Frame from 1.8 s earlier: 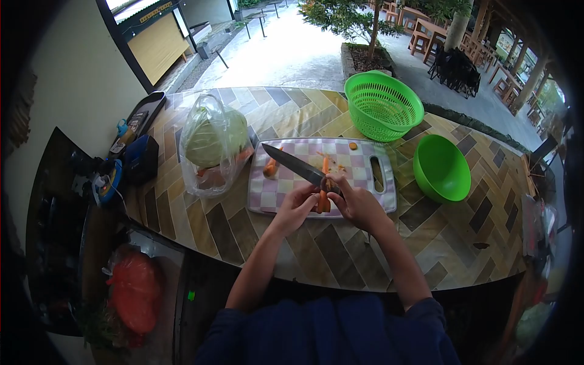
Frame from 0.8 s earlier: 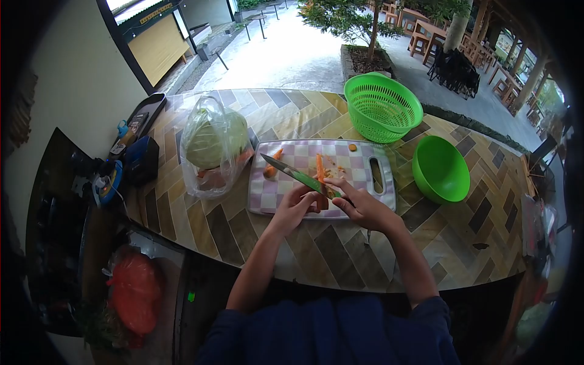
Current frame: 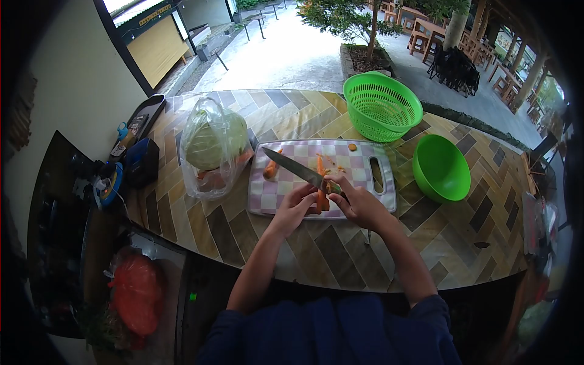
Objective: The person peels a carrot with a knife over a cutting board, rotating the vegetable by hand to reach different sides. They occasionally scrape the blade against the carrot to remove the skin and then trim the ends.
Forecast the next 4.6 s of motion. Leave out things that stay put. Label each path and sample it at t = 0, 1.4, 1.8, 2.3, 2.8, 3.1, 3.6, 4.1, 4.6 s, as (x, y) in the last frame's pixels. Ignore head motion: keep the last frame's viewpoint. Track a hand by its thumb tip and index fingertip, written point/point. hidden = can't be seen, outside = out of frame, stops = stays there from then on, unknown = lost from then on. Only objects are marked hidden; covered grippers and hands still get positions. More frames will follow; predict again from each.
large kitchen knife: (303, 172) (304, 189) (300, 186) (299, 183) (299, 182) (300, 181) (299, 177) stops
left hand: (315, 194)/(322, 184) (310, 189)/(314, 175) (310, 191)/(314, 178) (311, 190)/(316, 178) (313, 191)/(317, 179) (313, 192)/(319, 184) (312, 194)/(319, 187) (315, 195)/(320, 185) (317, 196)/(323, 185)

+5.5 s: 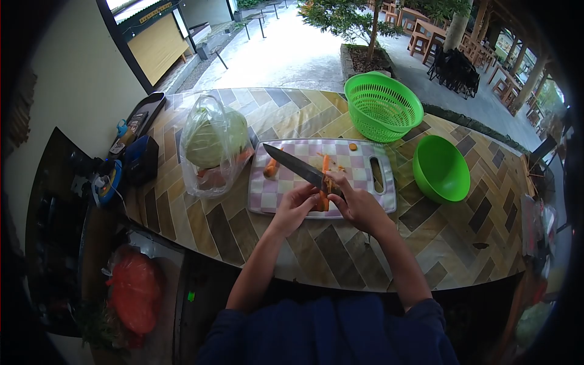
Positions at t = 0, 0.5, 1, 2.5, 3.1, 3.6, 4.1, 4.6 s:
large kitchen knife: (304, 170) (317, 153) (308, 172) (300, 190) stops
right hand: (333, 199)/(332, 173) (340, 183)/(341, 165) (338, 196)/(333, 172) (338, 211)/(324, 192) (338, 209)/(327, 192) (336, 211)/(329, 187) stops

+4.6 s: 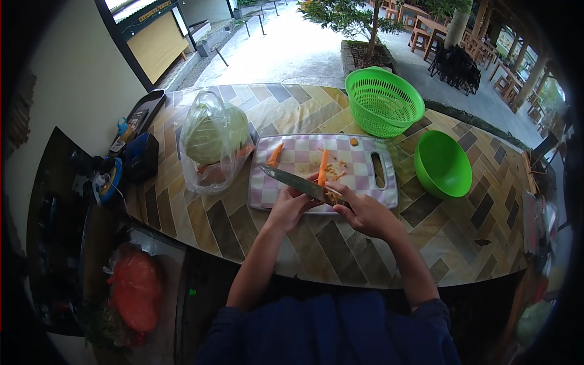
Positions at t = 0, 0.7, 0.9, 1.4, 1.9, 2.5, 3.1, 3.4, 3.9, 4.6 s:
large kitchen knife: (302, 184) (301, 182) (301, 181) (299, 176) (300, 173) (304, 171) (305, 169) (307, 167) (306, 166) (308, 161)
right hand: (337, 208)/(334, 184) (335, 208)/(333, 184) (335, 207)/(332, 183) (333, 205)/(330, 179) (333, 202)/(332, 175) (335, 199)/(334, 175) (337, 196)/(338, 169) (337, 195)/(337, 169) (334, 195)/(335, 168) (333, 193)/(335, 167)

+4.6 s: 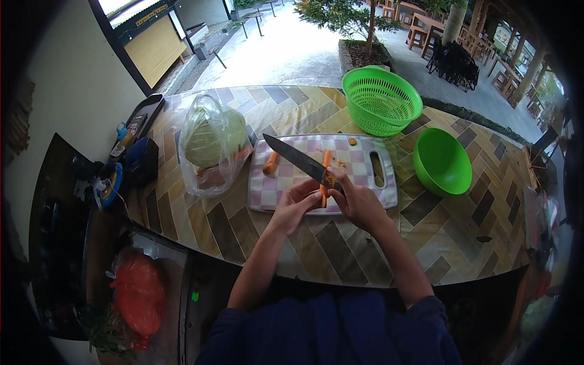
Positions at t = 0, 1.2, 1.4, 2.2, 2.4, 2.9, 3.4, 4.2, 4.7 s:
large kitchen knife: (306, 162) (314, 153) (318, 156) (291, 183) stops
long partly peeled carrot: (324, 182) (310, 176) (311, 175) (308, 172) stops
left hand: (318, 193)/(323, 178) (307, 184)/(309, 170) stops
right hand: (331, 193)/(333, 168) (336, 186)/(337, 166) (339, 185)/(343, 160) (326, 210)/(321, 181) stops

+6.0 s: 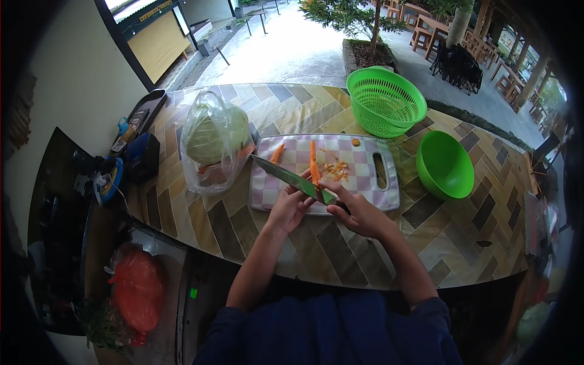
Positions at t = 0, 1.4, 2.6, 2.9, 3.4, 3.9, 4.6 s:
left hand: (309, 188)/(310, 170) (317, 192)/(318, 174) (314, 192)/(319, 177) (314, 192)/(319, 184) stops

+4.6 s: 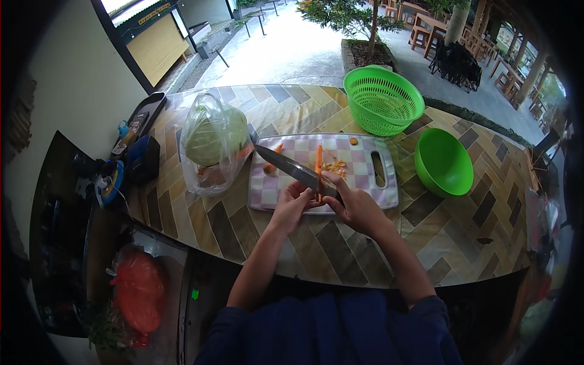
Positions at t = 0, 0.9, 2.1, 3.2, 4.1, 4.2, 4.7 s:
large kitchen knife: (297, 172) (301, 169) (304, 166) (320, 149) (307, 170) stops
left hand: (312, 186)/(318, 182) (317, 190)/(320, 174) (317, 188)/(321, 175) (305, 180)/(310, 167) (322, 191)/(322, 174) (321, 191)/(322, 174) (306, 181)/(312, 168)
right hand: (327, 200)/(328, 174) (330, 198)/(330, 174) (332, 194)/(331, 167) (340, 180)/(339, 162) (334, 196)/(331, 167) (335, 195)/(332, 166) (339, 200)/(333, 176)

